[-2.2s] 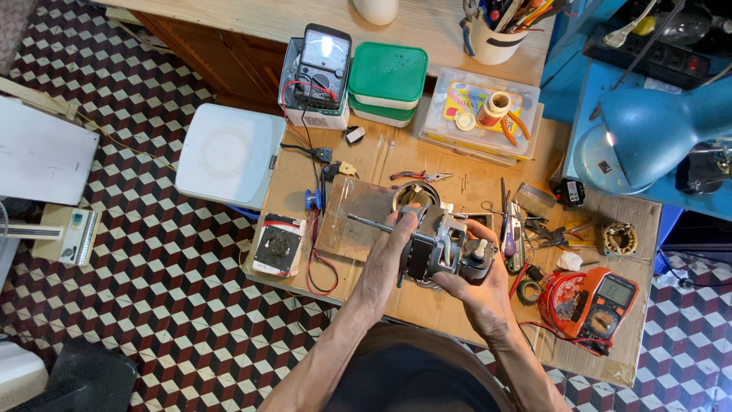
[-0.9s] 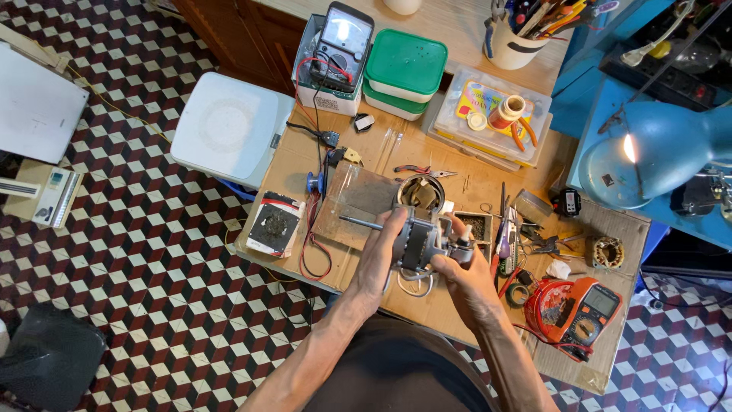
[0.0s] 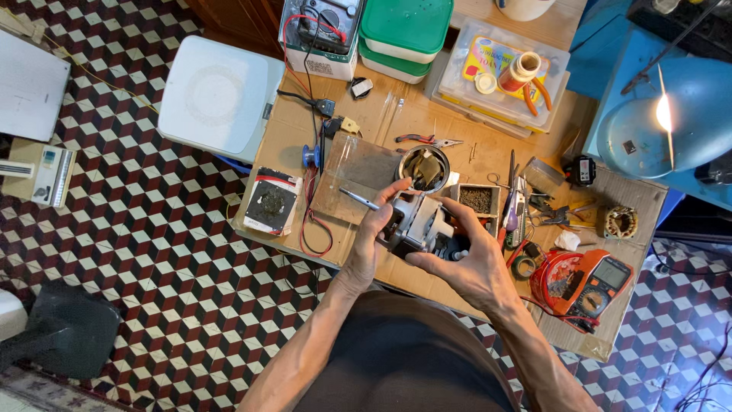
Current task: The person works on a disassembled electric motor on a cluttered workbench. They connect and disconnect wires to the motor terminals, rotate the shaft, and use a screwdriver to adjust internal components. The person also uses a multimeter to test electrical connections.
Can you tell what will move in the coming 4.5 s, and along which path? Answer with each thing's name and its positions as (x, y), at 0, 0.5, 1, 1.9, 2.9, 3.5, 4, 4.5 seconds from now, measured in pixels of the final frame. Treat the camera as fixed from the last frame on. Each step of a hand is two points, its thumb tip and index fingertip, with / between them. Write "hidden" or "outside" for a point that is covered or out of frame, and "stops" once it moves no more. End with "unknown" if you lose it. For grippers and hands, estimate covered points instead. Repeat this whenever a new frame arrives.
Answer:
electric fan motor with white cable: (420, 225) (419, 234) (422, 234) (426, 232) (420, 240) (425, 242) (416, 236) (411, 239)
left hand: (382, 205)/(409, 184) (396, 196)/(412, 189) (402, 199)/(414, 192) (409, 199)/(416, 192) (408, 216)/(417, 198) (375, 202)/(414, 194) (369, 206)/(409, 198) (375, 214)/(405, 196)
right hand: (413, 263)/(443, 203) (406, 262)/(436, 204) (406, 259)/(439, 204) (408, 258)/(437, 205) (402, 269)/(439, 210) (429, 274)/(454, 210) (409, 269)/(440, 211) (473, 213)/(443, 211)

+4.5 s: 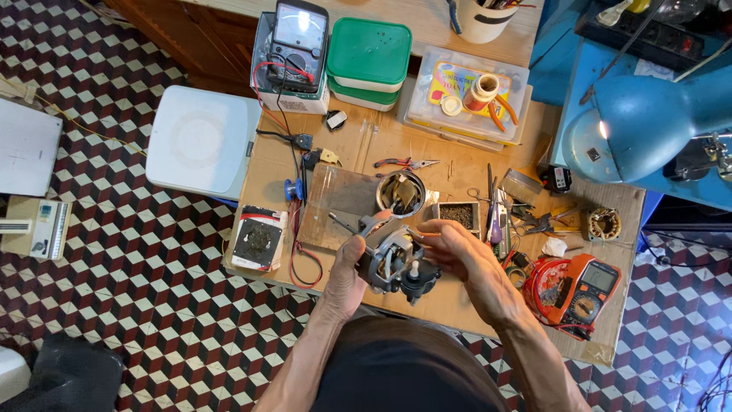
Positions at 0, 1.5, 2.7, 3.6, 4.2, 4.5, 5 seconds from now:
electric fan motor with white cable: (395, 260) (414, 266) (404, 231) (411, 249) (412, 249) (414, 251) (405, 270)
left hand: (355, 240)/(388, 217) (396, 259)/(414, 241) (376, 243)/(398, 225) (404, 238)/(417, 236) (391, 227)/(423, 240) (386, 229)/(421, 236) (377, 259)/(398, 253)
right hand: (450, 231)/(424, 229) (450, 242)/(449, 243) (432, 301)/(428, 287) (437, 277)/(429, 265) (431, 283)/(427, 267) (432, 276)/(426, 262) (441, 261)/(458, 220)

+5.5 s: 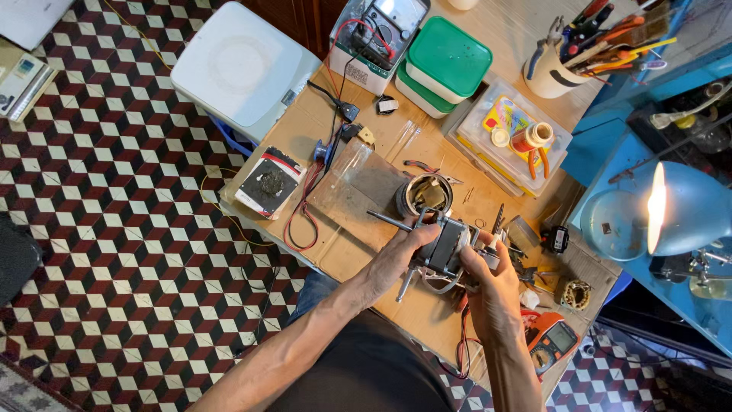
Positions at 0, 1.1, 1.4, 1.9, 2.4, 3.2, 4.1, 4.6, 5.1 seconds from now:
electric fan motor with white cable: (448, 247) (446, 239) (429, 237) (368, 213) (339, 174) (364, 164) (403, 165) (372, 161) (381, 155)
left hand: (429, 227)/(438, 216) (419, 208)/(453, 224) (404, 196)/(434, 211) (345, 172)/(401, 199) (324, 134)/(382, 175) (365, 117)/(394, 170) (389, 127)/(426, 162) (357, 128)/(401, 168) (360, 129)/(398, 163)
right hand: (469, 253)/(475, 236) (435, 256)/(481, 215) (527, 246)/(493, 225) (475, 254)/(469, 248) (415, 267)/(413, 265) (544, 312)/(532, 307) (478, 334)/(475, 326) (401, 210)/(415, 198) (400, 186)/(406, 181)

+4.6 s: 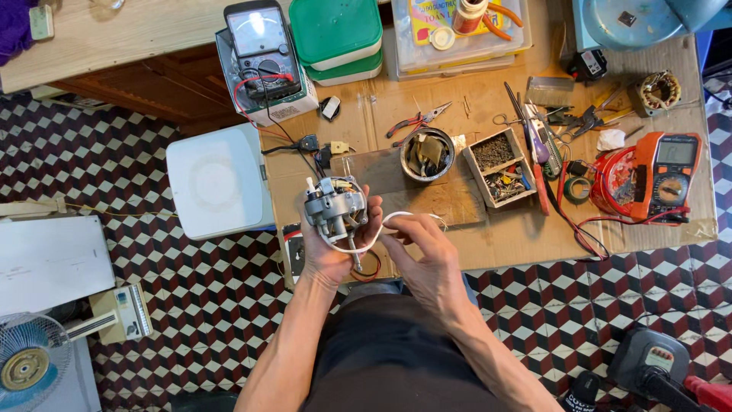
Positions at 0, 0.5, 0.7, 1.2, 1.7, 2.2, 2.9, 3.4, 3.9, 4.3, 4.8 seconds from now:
electric fan motor with white cable: (335, 207) (337, 199) (347, 189) (354, 181) (353, 202) (376, 187) (403, 223) (460, 225) (458, 221) (459, 230) (465, 270)
orange digital multimeter: (671, 174) (671, 174) (671, 174) (671, 174) (671, 174) (671, 174) (702, 175) (682, 168) (694, 177) stops
left hand: (300, 193)/(364, 189) (302, 193)/(355, 194) (309, 182)/(367, 186) (311, 181)/(369, 182) (324, 187)/(372, 191) (344, 180)/(389, 170) (378, 207)/(412, 195) (432, 217)/(468, 199) (427, 214)/(455, 195) (428, 229)/(462, 205) (421, 275)/(461, 245)
right hand: (385, 243)/(389, 223) (368, 222)/(370, 211) (379, 205)/(383, 199) (387, 209)/(392, 205) (389, 241)/(395, 217) (615, 214)/(660, 199) (667, 194)/(731, 170) (657, 188)/(702, 159) (645, 163)/(640, 157) (522, 209)/(515, 193) (529, 157)/(539, 156)

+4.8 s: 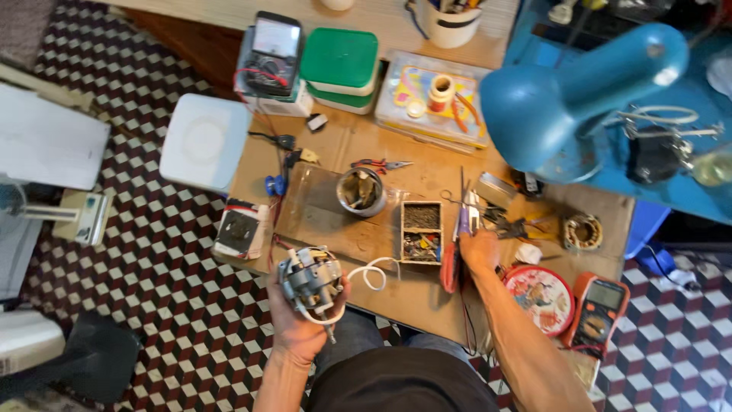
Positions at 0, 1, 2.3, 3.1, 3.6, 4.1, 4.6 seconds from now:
electric fan motor with white cable: (311, 278) (243, 210) (263, 171) (253, 173) (254, 174) (260, 176) (255, 166)
purple-handled screwdriver: (463, 217) (450, 211) (327, 213) (278, 196) (273, 198) (231, 186) (261, 147)
left hand: (271, 265)/(321, 259) (213, 189)/(255, 192) (242, 153)/(276, 161) (229, 151)/(260, 159) (229, 151)/(261, 161) (233, 150)/(265, 162) (228, 143)/(268, 159)
right hand: (462, 230)/(474, 233) (451, 229)/(458, 234) (367, 224)/(385, 220) (314, 191)/(329, 189) (307, 194)/(324, 190) (259, 185)/(278, 173) (250, 172)/(258, 164)

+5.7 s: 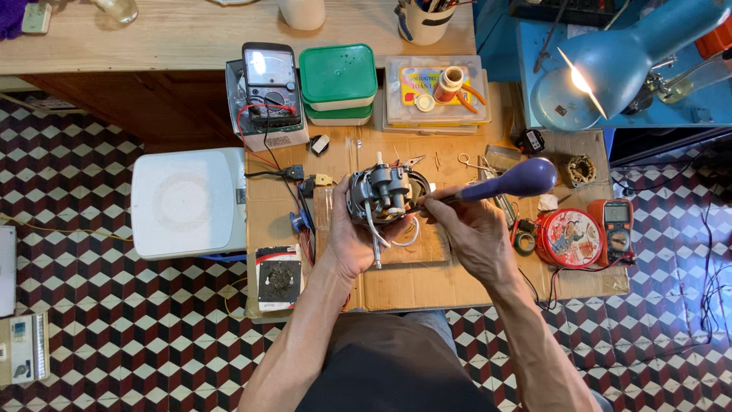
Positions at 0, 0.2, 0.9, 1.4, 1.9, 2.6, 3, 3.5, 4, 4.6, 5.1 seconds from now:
electric fan motor with white cable: (380, 193) (379, 194) (382, 197) (385, 196) (384, 195) (382, 196) (380, 194) (381, 195) (377, 201) (363, 222) (368, 237)
purple-handled screwdriver: (492, 188) (480, 190) (489, 198) (493, 195) (497, 206) (489, 201) (490, 194) (490, 196) (482, 215) (508, 278) (504, 274)
left hand: (343, 175)/(386, 177) (342, 174)/(385, 177) (344, 178)/(383, 176) (344, 177)/(386, 178) (344, 174)/(384, 178) (344, 176)/(386, 179) (345, 176)/(386, 182) (343, 175)/(384, 178) (342, 180)/(381, 184) (334, 197)/(367, 205) (341, 209)/(357, 228)
right hand: (427, 203)/(423, 195) (420, 211)/(424, 198) (423, 215)/(430, 193) (428, 209)/(427, 203) (424, 213)/(431, 212) (417, 212)/(419, 207) (419, 211)/(418, 207) (420, 212)/(420, 207) (411, 213)/(415, 219) (500, 263)/(500, 257) (541, 281)/(502, 242)

